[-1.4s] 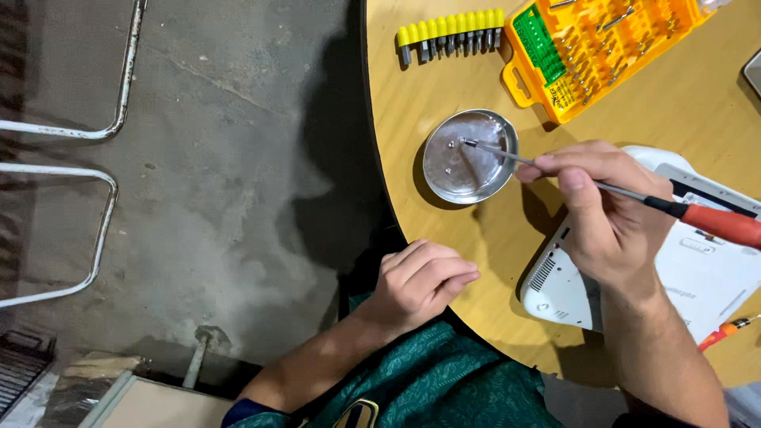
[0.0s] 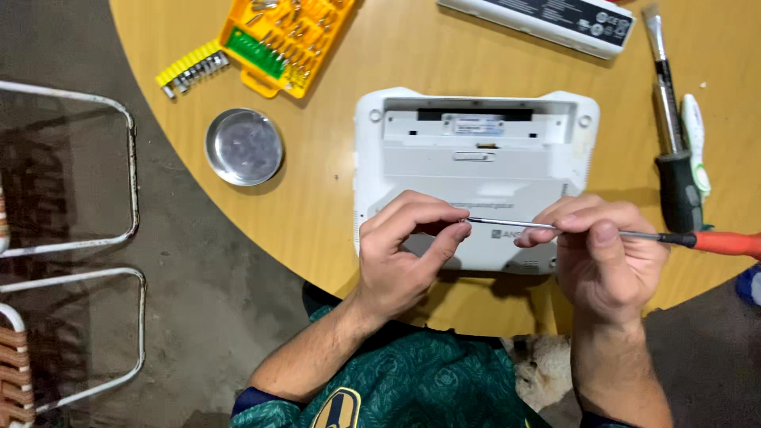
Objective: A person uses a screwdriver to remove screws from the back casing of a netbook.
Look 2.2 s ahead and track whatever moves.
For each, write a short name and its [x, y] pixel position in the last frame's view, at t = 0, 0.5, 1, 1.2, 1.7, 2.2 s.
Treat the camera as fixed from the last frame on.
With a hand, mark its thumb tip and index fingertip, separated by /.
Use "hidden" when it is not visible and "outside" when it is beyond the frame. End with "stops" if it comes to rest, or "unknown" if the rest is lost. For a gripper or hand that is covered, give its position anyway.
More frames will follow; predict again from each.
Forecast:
long red-handled screwdriver: [648, 235] [694, 252] [691, 255] [688, 249] [660, 215] [627, 222]
tiny metal screw: [465, 220] [494, 221] [491, 223] [488, 222] [457, 229] [440, 237]
left hand: [464, 223]/[462, 216] [494, 223]/[491, 210] [490, 222]/[483, 213] [485, 223]/[478, 215] [460, 236]/[450, 224] [442, 244]/[430, 231]
right hand: [597, 225]/[567, 226] [635, 245]/[594, 234] [618, 242]/[585, 235] [609, 238]/[580, 230] [617, 211]/[587, 216] [577, 223]/[549, 226]

